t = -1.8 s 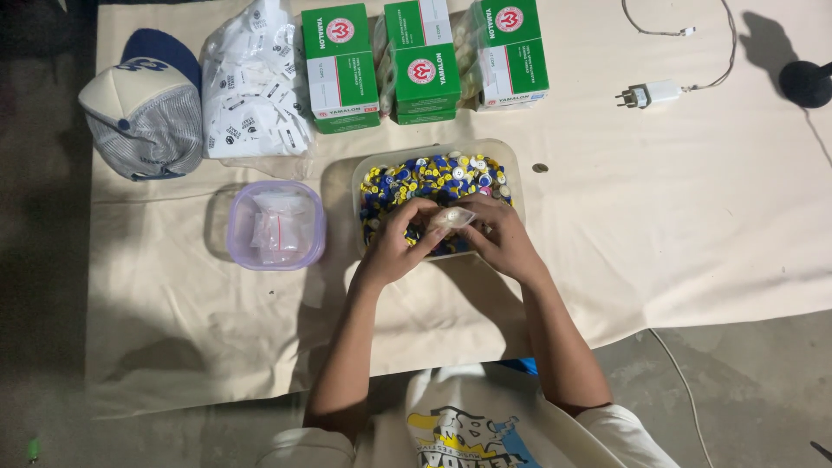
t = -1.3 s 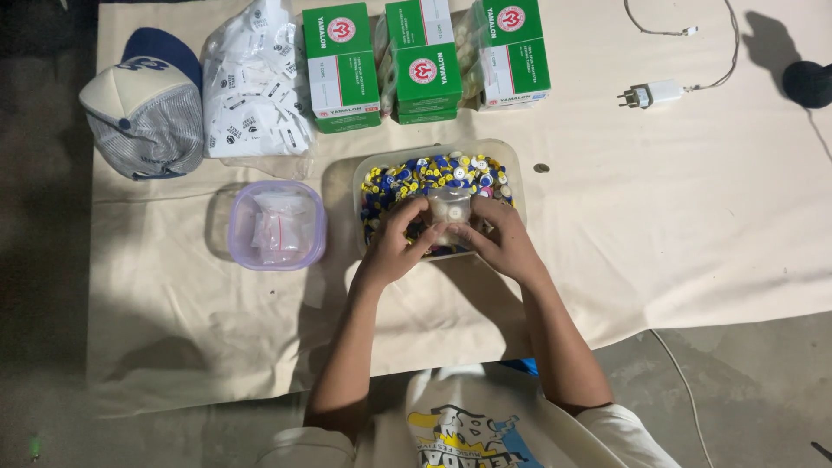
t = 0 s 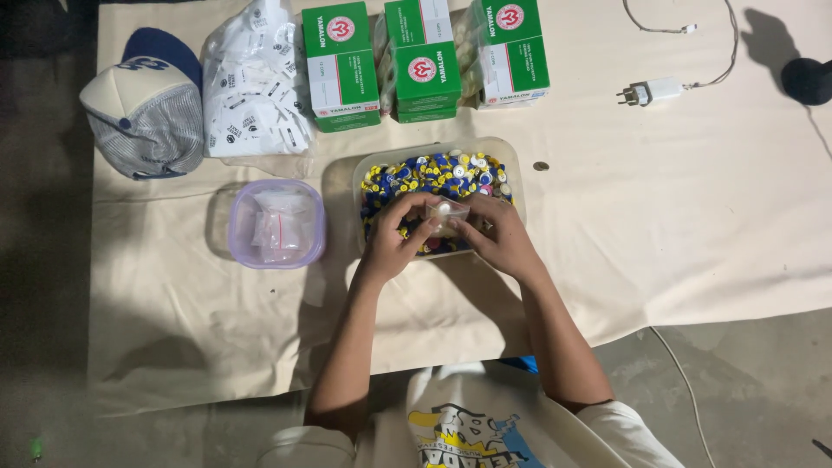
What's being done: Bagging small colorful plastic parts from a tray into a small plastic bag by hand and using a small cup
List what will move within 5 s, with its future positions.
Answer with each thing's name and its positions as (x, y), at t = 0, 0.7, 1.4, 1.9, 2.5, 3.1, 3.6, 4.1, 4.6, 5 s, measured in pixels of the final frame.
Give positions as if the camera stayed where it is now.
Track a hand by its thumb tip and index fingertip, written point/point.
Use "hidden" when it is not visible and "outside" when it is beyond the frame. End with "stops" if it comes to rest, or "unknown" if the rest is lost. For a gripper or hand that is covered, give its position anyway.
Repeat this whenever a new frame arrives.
small clear zip bag of buttons: (447, 217) (414, 203) (409, 199) (419, 202) (420, 205) (420, 207) (428, 207) (444, 209) (432, 209) (438, 195)
left hand: (439, 218)/(439, 200) (404, 198)/(410, 193) (409, 197)/(403, 178) (422, 202)/(424, 184) (423, 207)/(425, 192) (421, 206)/(430, 190) (418, 206)/(430, 195) (444, 216)/(435, 197) (434, 213)/(418, 214) (441, 218)/(429, 220)
right hand: (450, 223)/(453, 219) (474, 174)/(469, 169) (476, 177)/(465, 163) (461, 179)/(456, 170) (441, 201)/(428, 189) (438, 200)/(431, 200) (440, 220)/(445, 164) (435, 227)/(455, 225) (435, 235)/(452, 228) (444, 221)/(460, 218)

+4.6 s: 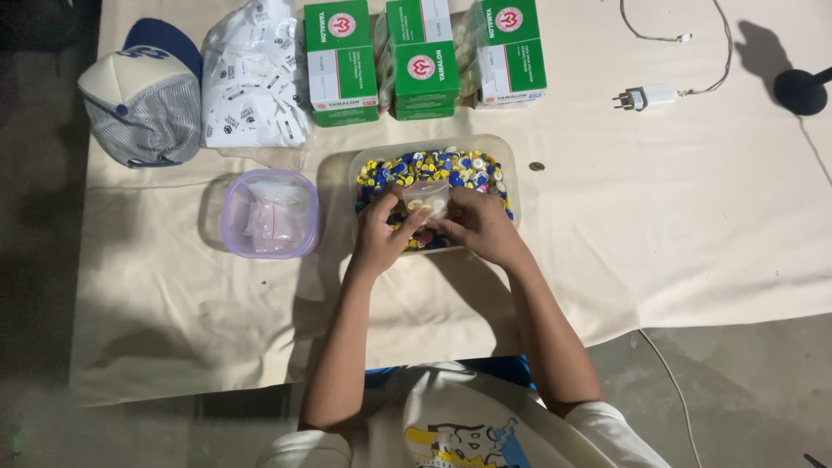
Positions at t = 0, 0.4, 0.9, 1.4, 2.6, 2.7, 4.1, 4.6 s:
small clear zip bag of buttons: (426, 202) (433, 188) (444, 188) (436, 188) (411, 192) (414, 190) (417, 194) (425, 199)
left hand: (428, 205)/(412, 206) (435, 210)/(423, 213) (432, 208)/(426, 191) (441, 215)/(431, 185) (422, 200)/(410, 188) (420, 202)/(410, 187) (424, 203)/(415, 195) (429, 207)/(420, 196)
right hand: (429, 228)/(446, 221) (438, 215)/(454, 211) (446, 206)/(460, 207) (439, 214)/(441, 190) (441, 211)/(446, 174) (447, 210)/(444, 176) (458, 194)/(459, 180) (462, 185)/(461, 169)

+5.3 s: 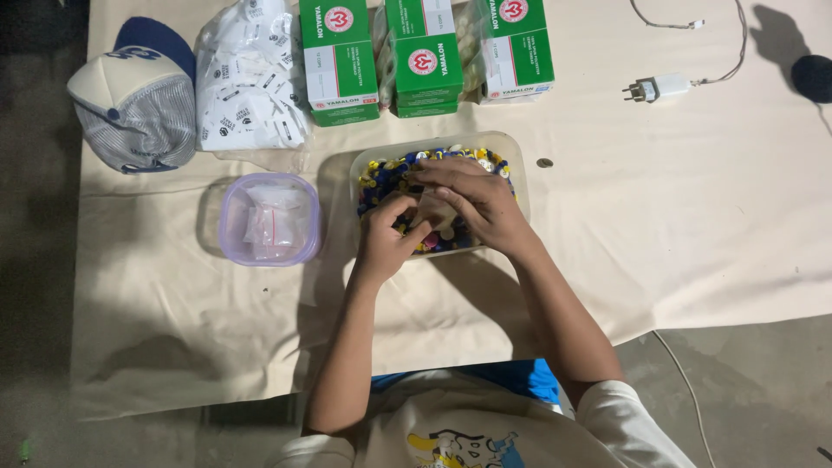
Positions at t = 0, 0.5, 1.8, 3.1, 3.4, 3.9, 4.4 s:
small clear zip bag of buttons: (434, 208) (435, 204) (441, 169) (405, 147) (396, 123) (423, 154) (420, 153)
left hand: (429, 219)/(423, 212) (435, 214)/(426, 206) (438, 191)/(431, 175) (424, 165)/(413, 142) (416, 149)/(411, 125) (435, 169)/(424, 152) (429, 169)/(420, 154)
right hand: (437, 186)/(415, 176) (443, 215)/(452, 217) (454, 187)/(464, 186) (462, 164)/(458, 153) (457, 158)/(456, 136) (443, 180)/(446, 159) (441, 184)/(437, 168)

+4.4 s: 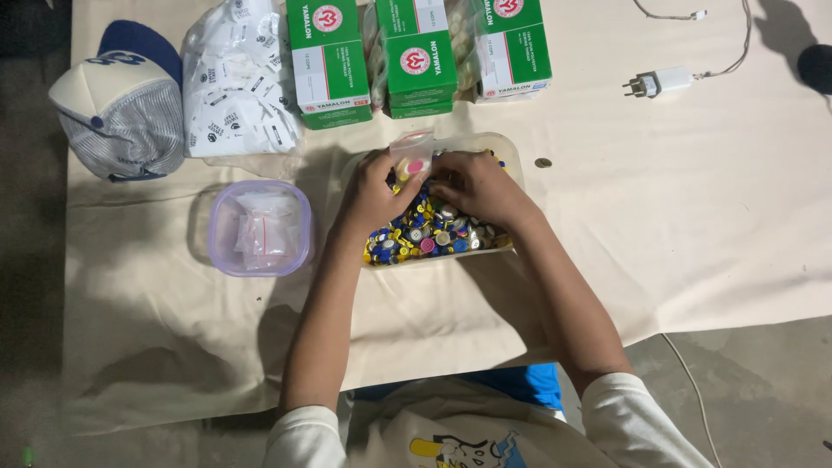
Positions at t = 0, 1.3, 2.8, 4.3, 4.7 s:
small clear zip bag of buttons: (412, 157) (419, 162) (377, 138) (417, 165) (416, 170)
left hand: (422, 174)/(412, 158) (418, 177)/(420, 147) (397, 147)/(388, 130) (412, 179)/(414, 169) (414, 181)/(418, 172)
right hand: (435, 189)/(430, 172) (460, 141)/(453, 143) (438, 183)/(433, 179) (435, 151)/(439, 152) (433, 157)/(426, 159)

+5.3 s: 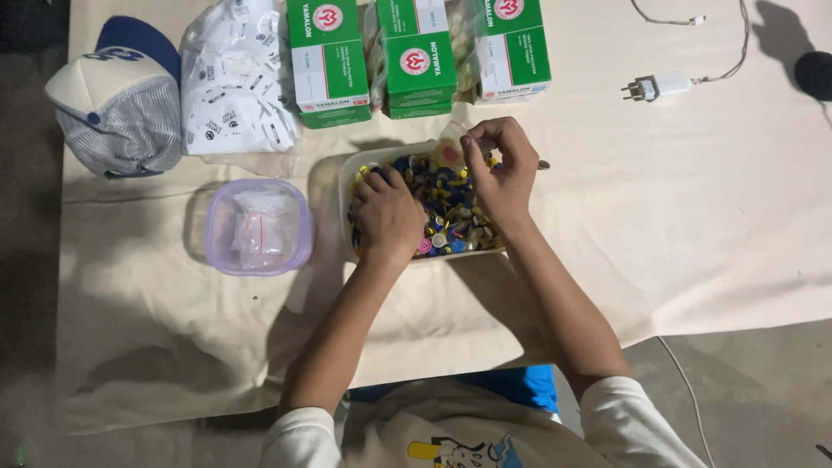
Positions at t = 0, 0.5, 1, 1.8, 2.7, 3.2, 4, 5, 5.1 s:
small clear zip bag of buttons: (451, 146) (465, 141) (424, 160) (377, 130) (381, 133) (379, 132) (386, 136) (424, 165) (424, 165)
left hand: (413, 199)/(384, 172) (450, 205)/(442, 175) (432, 168)/(413, 182) (398, 149)/(385, 158) (401, 152)/(386, 156) (400, 151)/(388, 155) (406, 154)/(390, 155) (419, 182)/(412, 178) (417, 183)/(410, 180)
right hand: (467, 133)/(471, 136) (483, 133)/(487, 136) (445, 153)/(451, 126) (455, 232)/(449, 218) (416, 223)/(410, 216) (411, 234)/(410, 226) (426, 194)/(410, 182) (448, 151)/(442, 147) (450, 148)/(445, 140)

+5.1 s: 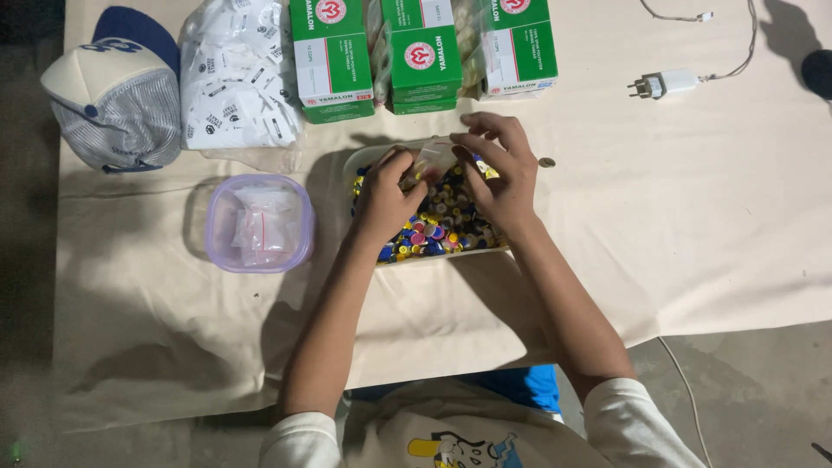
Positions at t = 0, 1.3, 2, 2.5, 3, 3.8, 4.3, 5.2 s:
small clear zip bag of buttons: (430, 161) (432, 158) (410, 151) (443, 142) (445, 177) (433, 153) (437, 156) (440, 159)
left hand: (422, 179)/(415, 176) (425, 174)/(416, 165) (423, 162)/(412, 159) (439, 175)/(429, 173) (428, 182)/(433, 156) (427, 174)/(426, 150) (441, 176)/(432, 171) (438, 172)/(425, 168)
right hand: (457, 144)/(453, 136) (462, 145)/(461, 142) (423, 191)/(431, 141) (440, 166)/(443, 160) (444, 184)/(439, 174) (438, 177)/(440, 167) (440, 173)/(449, 170) (444, 170)/(449, 169)

